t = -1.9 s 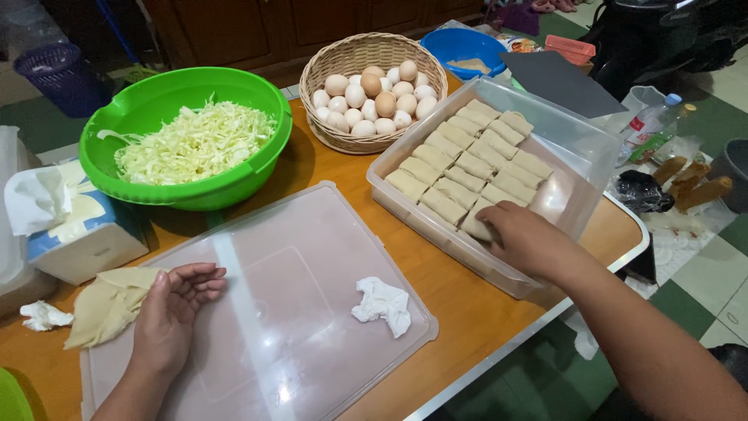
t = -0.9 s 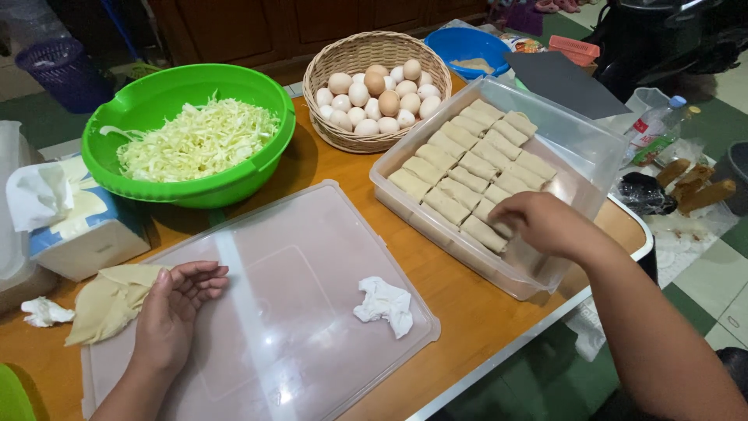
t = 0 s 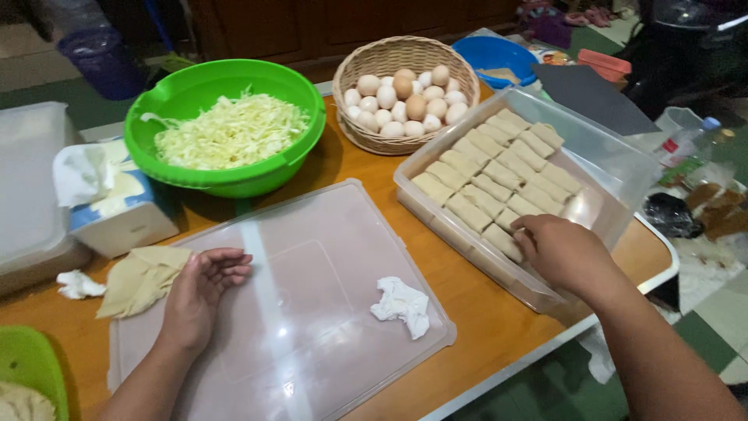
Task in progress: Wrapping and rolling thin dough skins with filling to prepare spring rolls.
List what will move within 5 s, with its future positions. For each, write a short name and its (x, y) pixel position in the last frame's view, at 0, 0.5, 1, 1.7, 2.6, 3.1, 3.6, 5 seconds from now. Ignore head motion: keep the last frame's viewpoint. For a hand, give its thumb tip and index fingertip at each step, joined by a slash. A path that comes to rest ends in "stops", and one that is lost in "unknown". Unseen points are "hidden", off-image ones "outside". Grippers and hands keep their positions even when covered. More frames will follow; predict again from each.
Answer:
pale spring roll: (501, 242) (500, 236) (499, 239) (494, 206) (275, 345) (271, 344) (270, 348) (284, 342)
left hand: (195, 253)/(237, 253) (191, 255)/(238, 256) (196, 255)/(239, 256) (202, 256)/(237, 254) (252, 361)/(255, 331) (254, 362)/(256, 338) (254, 350)/(258, 341) (262, 344)/(269, 333)
right hand: (515, 243)/(517, 237) (504, 246)/(514, 231) (504, 249)/(510, 231) (501, 209)/(497, 209) (312, 295)/(304, 279) (302, 348)/(292, 333) (302, 347)/(292, 335) (308, 323)/(300, 322)

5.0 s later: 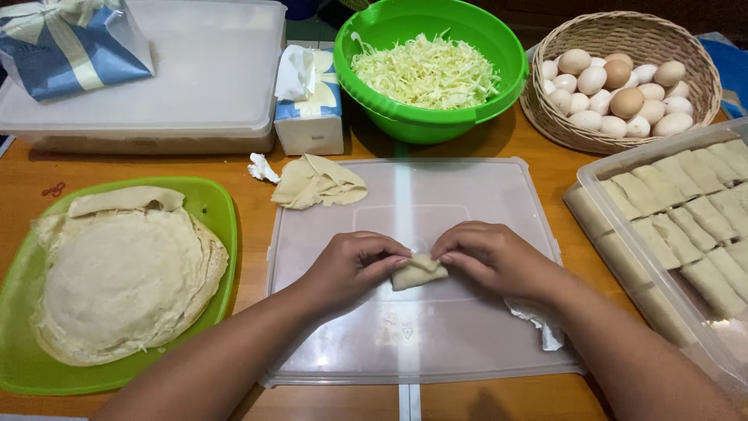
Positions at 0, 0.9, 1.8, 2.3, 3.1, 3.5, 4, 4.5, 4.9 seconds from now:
pale spring roll: (418, 272) (419, 264) (421, 269) (427, 244) (424, 248) (432, 249) (438, 261) (439, 264) (449, 262)
left hand: (404, 264)/(408, 258) (401, 252)/(405, 222) (400, 248)/(404, 219) (403, 256)/(404, 220) (412, 291)/(406, 265) (416, 267)/(416, 259) (434, 245)/(450, 227) (447, 248)/(459, 234) (465, 251)/(483, 241)
right hand: (445, 265)/(438, 261) (446, 235)/(433, 226) (444, 251)/(436, 213) (445, 226)/(451, 189) (437, 268)/(432, 265) (462, 262)/(465, 253) (470, 279)/(467, 263) (475, 288)/(472, 273) (481, 296)/(481, 281)

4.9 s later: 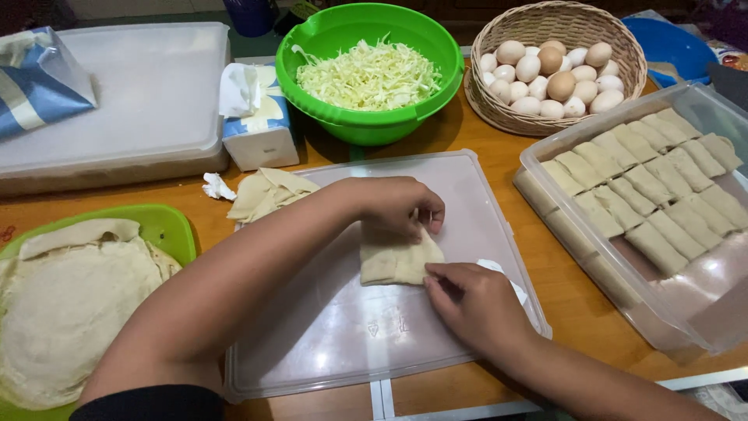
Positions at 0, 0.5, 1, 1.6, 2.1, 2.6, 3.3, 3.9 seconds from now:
left hand: (415, 241)/(432, 230) (417, 240)/(429, 232) (420, 239)/(427, 226) (420, 226)/(428, 224) (420, 216)/(410, 215) (398, 225)/(401, 218) (393, 236)/(397, 219) (377, 224)/(408, 204)
right hand: (428, 283)/(428, 268) (421, 275)/(430, 266) (422, 270)/(455, 241) (424, 268)/(451, 237) (397, 265)/(419, 227) (390, 270)/(406, 229) (392, 289)/(386, 257) (396, 297)/(383, 263)

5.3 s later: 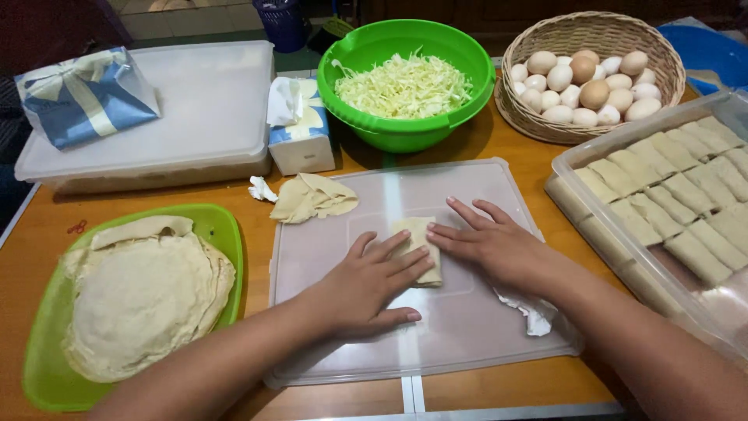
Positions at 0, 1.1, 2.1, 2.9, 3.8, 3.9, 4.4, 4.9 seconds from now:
pale spring roll: (418, 249) (411, 254) (405, 245) (404, 240) (406, 238) (407, 237) (403, 231) (406, 223)
left hand: (415, 320)/(429, 261) (396, 289)/(393, 240) (394, 280)/(399, 264) (385, 253)/(392, 239) (390, 268)/(394, 240) (391, 265)/(394, 237) (385, 252)/(392, 228) (387, 217)/(381, 211)
right hand: (471, 254)/(430, 233) (465, 230)/(428, 227) (418, 286)/(410, 269) (419, 250)/(414, 241) (422, 273)/(415, 239) (424, 266)/(416, 238) (422, 244)/(414, 230) (423, 218)/(415, 202)

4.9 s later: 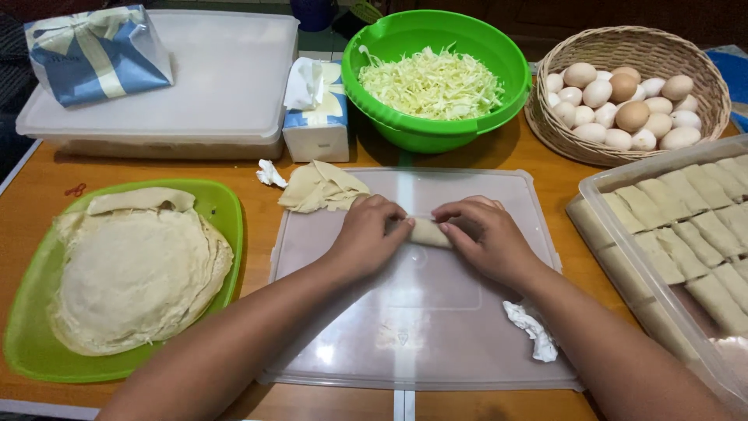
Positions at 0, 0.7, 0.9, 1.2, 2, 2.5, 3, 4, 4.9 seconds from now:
pale spring roll: (428, 233) (433, 218) (436, 220) (437, 226) (441, 232) (434, 225) stops
left hand: (409, 224)/(402, 217) (415, 232)/(420, 204) (418, 222)/(424, 206) (418, 218)/(427, 207) (431, 253)/(445, 223) (425, 232)/(433, 217) (424, 230)/(431, 218) (427, 229)/(432, 218) (423, 216)/(426, 209)

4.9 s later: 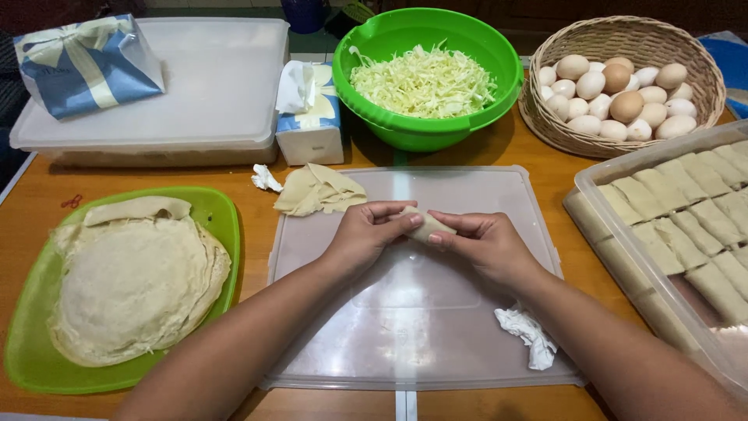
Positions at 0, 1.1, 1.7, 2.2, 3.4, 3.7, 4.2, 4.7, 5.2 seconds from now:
pale spring roll: (427, 227) (423, 234) (513, 219) (726, 274) (691, 292) (691, 292) hidden hidden hidden
left hand: (415, 218)/(419, 211) (412, 212)/(419, 213) (395, 211)/(414, 204) (399, 209)/(419, 213) (397, 210)/(418, 218) (405, 252)/(404, 250) (149, 275)/(152, 263) (34, 311)/(8, 291) (22, 311)/(7, 308)
right hand: (436, 240)/(426, 217) (442, 226)/(424, 218) (513, 218)/(500, 215) (727, 271)/(717, 274) (718, 259)/(717, 239) (460, 235)/(457, 223) (261, 254)/(259, 250) (205, 253)/(221, 249) (216, 254)/(247, 260)

